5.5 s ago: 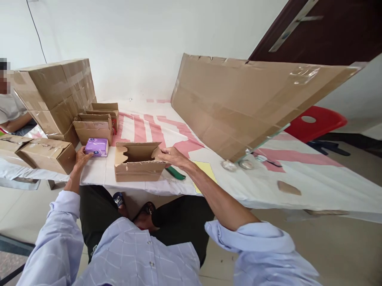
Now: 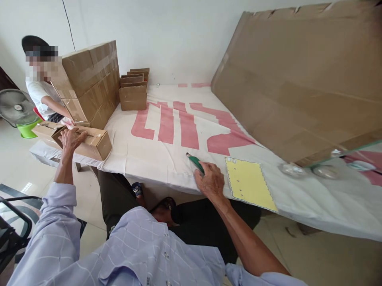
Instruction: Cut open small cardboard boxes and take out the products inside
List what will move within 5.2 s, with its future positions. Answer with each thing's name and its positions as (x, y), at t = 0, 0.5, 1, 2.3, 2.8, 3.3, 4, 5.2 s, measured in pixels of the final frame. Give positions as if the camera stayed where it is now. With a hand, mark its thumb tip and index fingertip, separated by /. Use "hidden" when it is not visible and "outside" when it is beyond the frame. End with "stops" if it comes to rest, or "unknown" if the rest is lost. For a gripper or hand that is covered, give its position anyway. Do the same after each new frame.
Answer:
small cardboard box: (88, 143) (133, 148) (149, 153) (176, 156) (141, 153) (148, 154) (157, 162) (156, 162)
green utility knife: (196, 162) (196, 162) (196, 162) (196, 162) (196, 162) (196, 162) (199, 160) (228, 141)
left hand: (86, 133)/(81, 132) (114, 140)/(111, 133) (128, 155)/(123, 146) (161, 174)/(151, 144) (116, 160)/(117, 144) (123, 160)/(121, 144) (139, 174)/(137, 151) (139, 174)/(136, 145)
right hand: (197, 170)/(196, 163) (198, 169)/(197, 161) (201, 170)/(197, 161) (206, 161)/(201, 157) (146, 181)/(141, 168) (161, 184)/(160, 169) (197, 165)/(199, 162) (215, 140)/(219, 140)

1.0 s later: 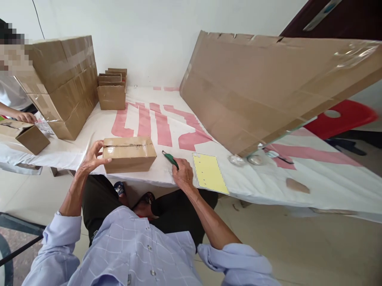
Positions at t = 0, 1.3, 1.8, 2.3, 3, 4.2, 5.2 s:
small cardboard box: (129, 154) (153, 155) (122, 154) (129, 155) (137, 162) stops
green utility knife: (171, 159) (171, 159) (171, 159) (171, 159) (172, 158) (194, 141) (179, 165)
left hand: (109, 158)/(103, 148) (141, 174)/(131, 145) (96, 164)/(96, 146) (103, 163)/(101, 146) (120, 176)/(117, 153) (120, 176)/(116, 147) (121, 176)/(113, 143)
right hand: (174, 166)/(171, 159) (178, 159)/(174, 155) (127, 183)/(122, 170) (142, 184)/(139, 170) (171, 163)/(172, 159) (185, 140)/(187, 140) (154, 177)/(154, 182)

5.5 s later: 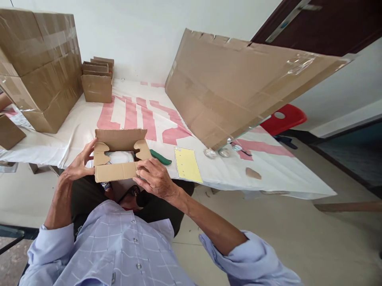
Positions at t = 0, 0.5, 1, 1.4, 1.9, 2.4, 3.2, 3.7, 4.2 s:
small cardboard box: (121, 157) (120, 157) (122, 155) (120, 154) (126, 152) (131, 151) (130, 146) stops
pink wet wipes pack: (121, 157) (121, 157) (119, 157) (117, 155) (128, 143) (132, 140) (144, 105) (121, 105) (122, 109)
left hand: (101, 171)/(98, 138) (107, 173)/(101, 140) (96, 168)/(97, 140) (106, 171)/(96, 137) (111, 165)/(103, 131) (114, 161)/(107, 130) (106, 141)/(96, 113) unknown
right hand: (135, 176)/(137, 179) (132, 160)/(131, 161) (133, 161)/(130, 158) (125, 160)/(124, 154) (132, 134)/(133, 135) (133, 146)/(131, 139) (160, 98)/(161, 87) (131, 113)/(133, 99) (135, 92)/(132, 105)

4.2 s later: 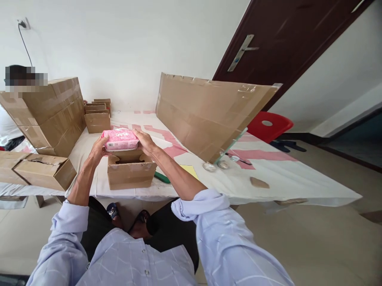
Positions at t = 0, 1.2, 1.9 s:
pink wet wipes pack: (121, 140) (120, 116) (92, 142)
left hand: (109, 134)/(112, 136) (108, 119)/(108, 117) (92, 145)/(84, 141)
right hand: (130, 127)/(130, 135) (138, 118)/(133, 104) (144, 157)/(147, 160)

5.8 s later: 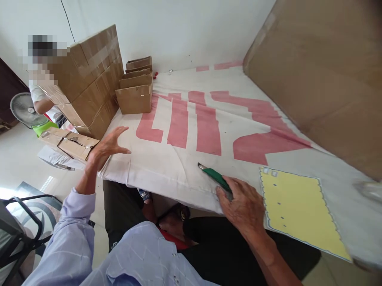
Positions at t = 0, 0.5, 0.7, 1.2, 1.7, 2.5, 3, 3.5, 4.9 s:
small cardboard box: (79, 149) (86, 149) (88, 149) (154, 170) (156, 170) (161, 172) (177, 178) (165, 175) (156, 168)
green utility knife: (215, 176) (215, 176) (215, 176) (215, 176) (220, 176) (210, 168) (213, 167) (230, 171) (265, 152)
right hand: (218, 186)/(220, 176) (218, 183)/(218, 173) (217, 182)/(217, 172) (220, 183)/(218, 173) (225, 183)/(222, 173) (215, 172)/(215, 172) (225, 173)/(229, 182) (231, 172)/(233, 173) (245, 151)/(252, 152)

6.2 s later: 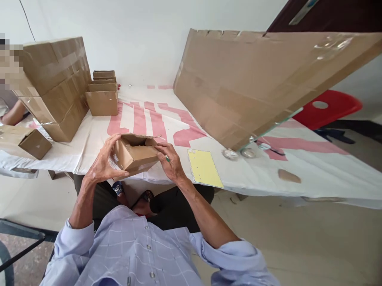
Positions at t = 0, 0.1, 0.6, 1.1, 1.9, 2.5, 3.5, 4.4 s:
small cardboard box: (137, 154) (136, 154) (141, 150) (144, 150) (144, 151) (148, 148) (130, 150) (130, 150)
green utility knife: (167, 158) (166, 158) (158, 161) stops
small white sticker: (116, 158) (116, 158) (116, 158) (141, 152) (143, 151) (148, 148) (152, 170) (152, 171)
left hand: (130, 174)/(120, 135) (131, 176)/(120, 135) (146, 174)/(131, 139) (151, 171)/(141, 139) (153, 170)/(144, 137) (148, 169)/(137, 137) (159, 173)/(150, 178) (150, 173)/(148, 177)
right hand: (154, 152)/(149, 147) (158, 153)/(152, 149) (161, 143)/(155, 141) (144, 147)/(143, 153) (143, 146)/(138, 148) (151, 143)/(153, 148) (154, 167)/(156, 169) (153, 169)/(157, 174)

